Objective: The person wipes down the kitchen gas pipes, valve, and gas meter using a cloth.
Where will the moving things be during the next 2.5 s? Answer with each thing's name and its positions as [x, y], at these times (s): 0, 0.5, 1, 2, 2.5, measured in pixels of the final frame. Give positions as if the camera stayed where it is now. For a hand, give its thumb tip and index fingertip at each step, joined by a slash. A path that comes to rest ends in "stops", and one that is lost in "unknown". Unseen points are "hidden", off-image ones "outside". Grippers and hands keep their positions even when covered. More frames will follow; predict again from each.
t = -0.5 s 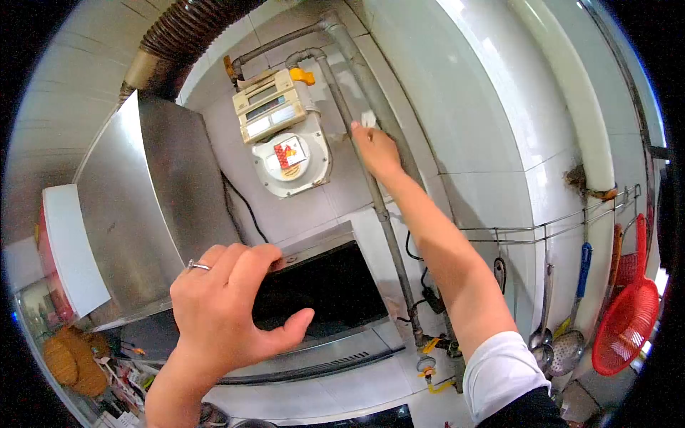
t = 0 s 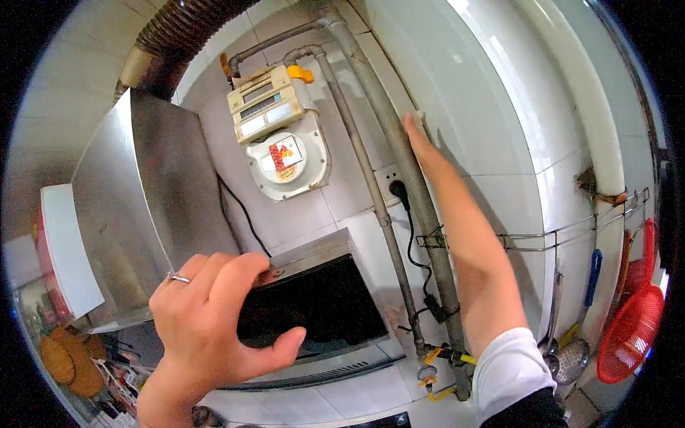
white cleaning cloth: [417, 117] [411, 100] [410, 95] [419, 117] [405, 70]
right hand: [409, 112]/[406, 119] [398, 100]/[405, 102] [407, 118]/[414, 109] [426, 138]/[426, 131] [418, 95]/[418, 81]

